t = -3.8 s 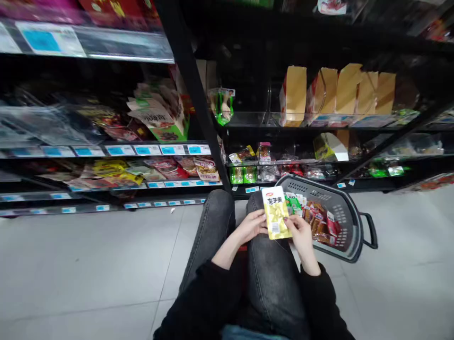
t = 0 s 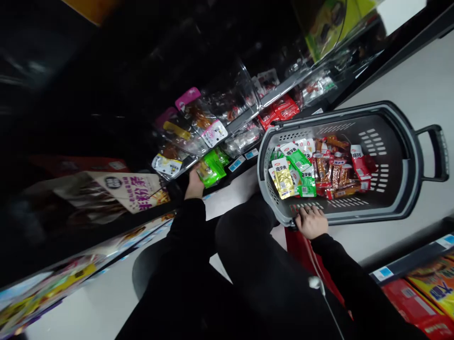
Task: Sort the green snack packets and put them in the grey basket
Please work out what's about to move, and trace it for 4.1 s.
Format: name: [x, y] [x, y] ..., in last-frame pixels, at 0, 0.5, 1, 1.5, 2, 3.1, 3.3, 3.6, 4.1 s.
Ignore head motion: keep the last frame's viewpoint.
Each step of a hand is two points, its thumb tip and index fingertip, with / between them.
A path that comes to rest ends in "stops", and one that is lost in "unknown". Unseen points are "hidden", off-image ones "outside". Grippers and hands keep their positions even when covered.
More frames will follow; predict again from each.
stack of green snack packets: [210, 169] [206, 211] [181, 334] [195, 302] [205, 292] [206, 290] [203, 295] stops
left hand: [201, 163]/[205, 161] [209, 216]/[213, 207] outside/[187, 308] [188, 328]/[183, 282] [194, 311]/[193, 275] [192, 310]/[198, 270] [191, 310]/[197, 271] [193, 309]/[195, 271] [194, 308]/[191, 274]
right hand: [300, 214]/[300, 211] [300, 214]/[301, 211] [212, 319]/[215, 269] [188, 318]/[196, 258] [201, 299]/[205, 251] [206, 297]/[205, 254] [206, 301]/[202, 265] [209, 295]/[210, 268] [209, 302]/[215, 286]

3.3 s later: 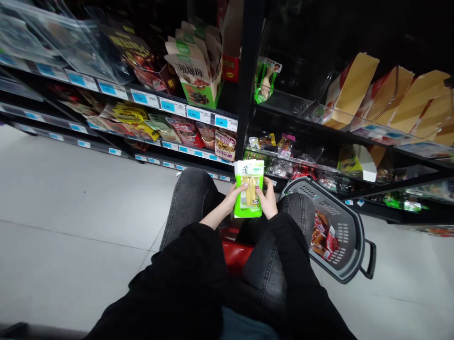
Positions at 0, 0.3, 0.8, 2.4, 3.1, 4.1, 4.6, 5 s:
green snack packet: hidden hidden hidden [275, 194] [286, 189] [264, 191] [260, 191] [262, 187]
left hand: [248, 185]/[249, 181] [248, 185]/[249, 180] [248, 186]/[246, 179] [243, 179]/[241, 175] [246, 181]/[243, 176] [252, 189]/[249, 180] [252, 190]/[249, 181] [248, 184]/[245, 178]
right hand: [258, 187]/[262, 177] [258, 188]/[264, 181] [255, 190]/[259, 189] [276, 185]/[268, 184] [302, 183]/[276, 178] [264, 186]/[265, 183] [265, 186]/[264, 184] [270, 185]/[271, 185]

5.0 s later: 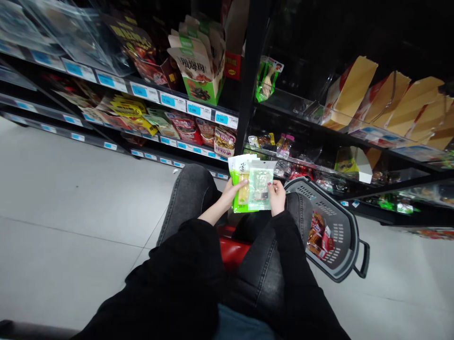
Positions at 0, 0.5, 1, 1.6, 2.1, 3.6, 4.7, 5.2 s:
green snack packet: [260, 185] [297, 193] [276, 186] [259, 181] [259, 182] [278, 182] hidden hidden
green snack packet: hidden hidden hidden hidden hidden hidden [252, 186] [264, 186]
left hand: [247, 182]/[244, 176] [244, 179]/[243, 175] [247, 180]/[244, 176] [251, 186]/[247, 178] [249, 186]/[246, 177] [242, 185]/[249, 181] stops
right hand: [269, 184]/[269, 184] [296, 183]/[286, 189] [284, 181]/[281, 186] [254, 189]/[251, 188] [257, 189]/[267, 181] [286, 181]/[286, 185] [255, 189]/[260, 191] [271, 184]/[273, 185]

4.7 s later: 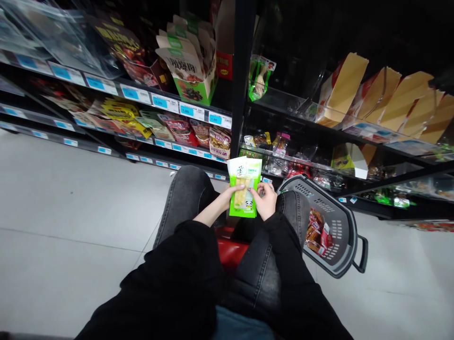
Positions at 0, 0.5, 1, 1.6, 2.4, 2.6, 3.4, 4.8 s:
green snack packet: [248, 186] [260, 185] [287, 192] [286, 192] [274, 186] [274, 186] [275, 187] hidden
left hand: [245, 187]/[247, 181] [244, 184]/[246, 179] [240, 181]/[246, 179] [240, 182]/[246, 180] [239, 181]/[245, 180] [238, 181]/[244, 179] [235, 182]/[242, 180] [243, 188]/[250, 184]
right hand: [251, 189]/[256, 190] [266, 183]/[269, 183] [287, 182]/[274, 184] [284, 181]/[272, 184] [283, 180]/[280, 181] unknown

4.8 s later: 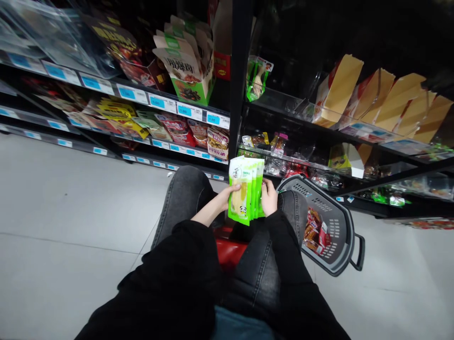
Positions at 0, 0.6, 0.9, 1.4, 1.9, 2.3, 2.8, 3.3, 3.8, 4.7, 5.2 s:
stack of green snack packets: [245, 190] [241, 187] [239, 181] [241, 182] [240, 182] [243, 184] [242, 185] [246, 189] [243, 188] stops
green snack packet: hidden [247, 187] [264, 182] [289, 193] [271, 184] [280, 182] [266, 186] hidden hidden hidden hidden
left hand: [241, 188]/[248, 184] [242, 183]/[247, 181] [239, 180]/[244, 179] [235, 179]/[242, 177] [235, 180]/[242, 178] [236, 182]/[242, 179] [238, 184]/[245, 180] [241, 186]/[247, 184] [245, 185]/[246, 181] [238, 179]/[242, 178] [237, 179]/[242, 177]
right hand: [263, 184]/[261, 181] [252, 188]/[257, 193] [270, 182]/[272, 181] [289, 184]/[275, 185] [283, 181]/[281, 183] [292, 183]/[290, 184] [274, 182]/[272, 184] [265, 183]/[262, 186] [243, 191]/[251, 187] [292, 183]/[279, 187] [292, 184]/[279, 192]

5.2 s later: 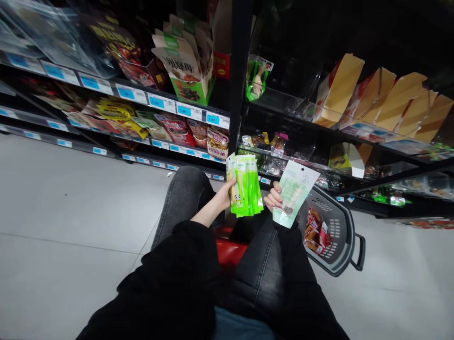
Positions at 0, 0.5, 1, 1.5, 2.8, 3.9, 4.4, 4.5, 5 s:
green snack packet: [293, 194] [286, 183] [267, 184] hidden hidden hidden hidden hidden hidden
green snack packet: hidden hidden hidden hidden hidden [250, 181] [286, 183] [293, 188] [295, 189]
right hand: [293, 184]/[279, 192] [288, 182]/[283, 185] [271, 183]/[269, 184] [262, 186]/[258, 187] [244, 191]/[251, 188] [257, 186]/[256, 185] [283, 181]/[275, 182] [291, 182]/[277, 186] [288, 189]/[282, 196]

